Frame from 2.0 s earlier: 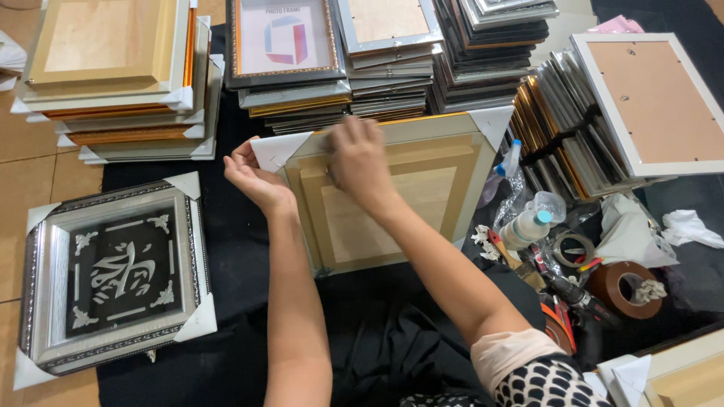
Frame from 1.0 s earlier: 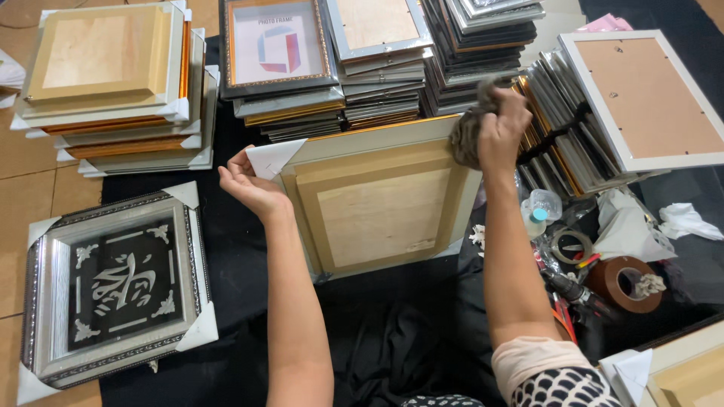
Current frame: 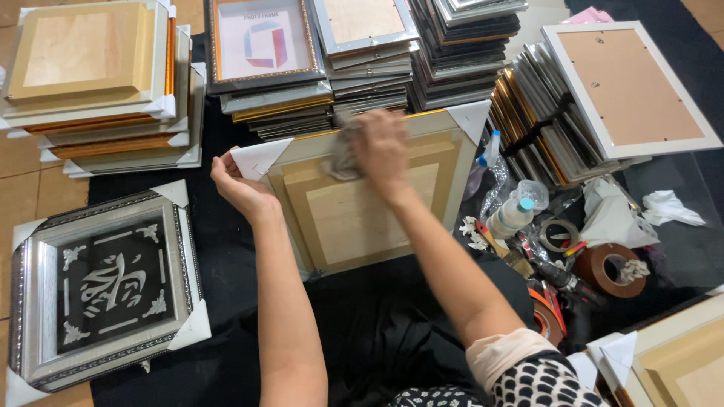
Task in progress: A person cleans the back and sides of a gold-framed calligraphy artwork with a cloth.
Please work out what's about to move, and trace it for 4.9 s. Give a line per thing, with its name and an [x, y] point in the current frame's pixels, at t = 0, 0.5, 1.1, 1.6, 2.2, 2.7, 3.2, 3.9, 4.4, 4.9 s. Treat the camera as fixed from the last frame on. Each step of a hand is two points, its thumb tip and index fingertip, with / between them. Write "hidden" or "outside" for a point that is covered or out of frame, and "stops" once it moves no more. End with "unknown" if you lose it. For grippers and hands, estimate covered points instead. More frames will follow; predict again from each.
gray-beige cleaning cloth: [347, 149] [426, 139] [373, 147] [284, 171] [480, 108] [462, 117] [444, 133] [255, 174] [273, 188] [290, 193]
left hand: [214, 157]/[234, 147] [217, 155]/[234, 145] [211, 160]/[233, 145] [207, 165]/[233, 150] [210, 164]/[235, 153] [211, 159]/[234, 149] [208, 164]/[233, 152] [197, 173]/[232, 152] [238, 164]/[231, 161] [326, 198]/[285, 197]
right hand: [354, 134]/[357, 120] [433, 141]/[444, 132] [374, 157]/[384, 140] [294, 185]/[293, 165] [464, 137]/[464, 106] [458, 140]/[457, 115] [447, 156]/[453, 117] [275, 188]/[258, 172] [326, 127]/[337, 127] [330, 139]/[341, 136]

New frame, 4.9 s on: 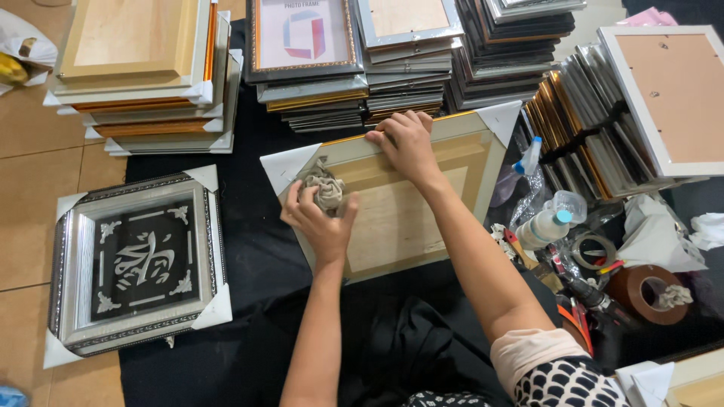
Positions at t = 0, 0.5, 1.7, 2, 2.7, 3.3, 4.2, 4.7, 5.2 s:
gray-beige cleaning cloth: [324, 188] [296, 154] [318, 253] [306, 183] [316, 266] [313, 241] [316, 181] [288, 203] [308, 232]
left hand: [359, 195]/[318, 191] [317, 187]/[306, 158] [312, 257]/[320, 244] [313, 193]/[304, 179] [310, 276]/[317, 273] [318, 249]/[320, 247] [332, 191]/[331, 177] [278, 199]/[274, 194] [320, 231]/[317, 225]

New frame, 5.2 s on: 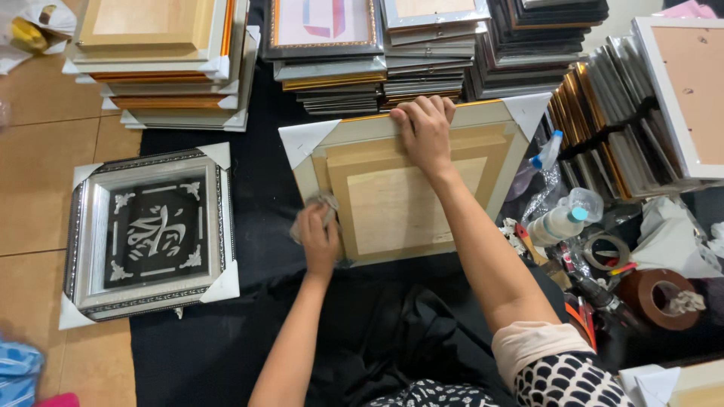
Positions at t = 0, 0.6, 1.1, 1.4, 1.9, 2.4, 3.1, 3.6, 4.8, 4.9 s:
gray-beige cleaning cloth: [318, 215] [306, 243] [313, 173] [327, 226] [316, 242] [286, 134] [316, 236] [379, 153] [455, 163] [508, 160]
left hand: [330, 215]/[327, 208] [329, 256]/[334, 251] [320, 182]/[322, 173] [330, 229]/[333, 227] [329, 249]/[332, 247] [297, 150]/[298, 141] [316, 223]/[302, 208] [345, 130]/[344, 115] [275, 129]/[296, 132] [275, 126]/[295, 129]
right hand: [393, 110]/[396, 113] [400, 104]/[405, 109] [402, 110]/[405, 113] [399, 108]/[404, 111] [401, 110]/[406, 112] [396, 117]/[402, 119] [396, 115]/[399, 116] [394, 147]/[400, 126] [489, 159]/[481, 148] [546, 162]/[544, 146]

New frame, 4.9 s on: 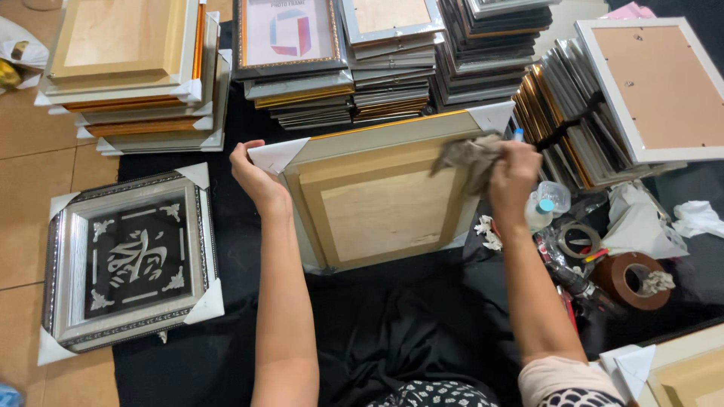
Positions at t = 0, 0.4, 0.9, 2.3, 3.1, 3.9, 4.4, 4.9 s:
gray-beige cleaning cloth: [471, 161] [392, 181] [337, 188] [331, 270] [334, 182] [416, 261] [433, 262] [437, 242]
left hand: [242, 142]/[263, 144] [250, 133]/[267, 136] [252, 129]/[268, 132] [254, 121]/[268, 123] [258, 123]/[271, 124] [257, 123]/[269, 126] [260, 119]/[272, 123] [257, 120]/[266, 124]
right hand: [505, 160]/[501, 145] [367, 214]/[363, 197] [330, 210]/[317, 202] [323, 270]/[318, 264] [351, 198]/[338, 184] [414, 261]/[411, 261] [430, 265]/[431, 266] [444, 241]/[438, 233]

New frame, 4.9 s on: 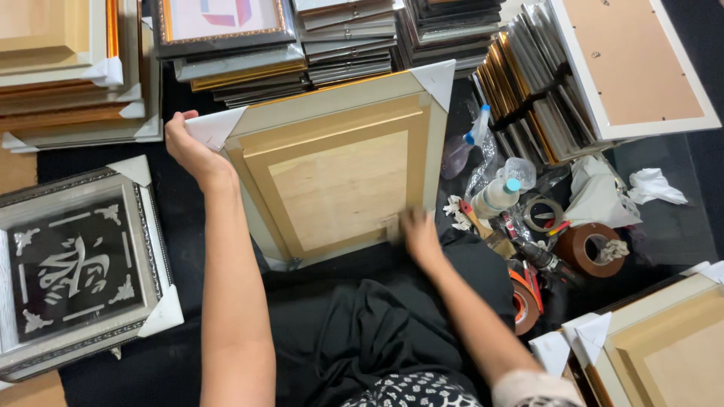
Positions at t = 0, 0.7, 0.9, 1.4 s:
gray-beige cleaning cloth: [402, 226] [430, 194] [424, 188] [421, 176]
left hand: [177, 109]/[191, 113] [193, 89]/[202, 88] [211, 88]/[209, 92] [240, 105]/[246, 105]
right hand: [409, 225]/[403, 217] [419, 183]/[425, 189] [416, 177]/[422, 185] [412, 178]/[423, 187]

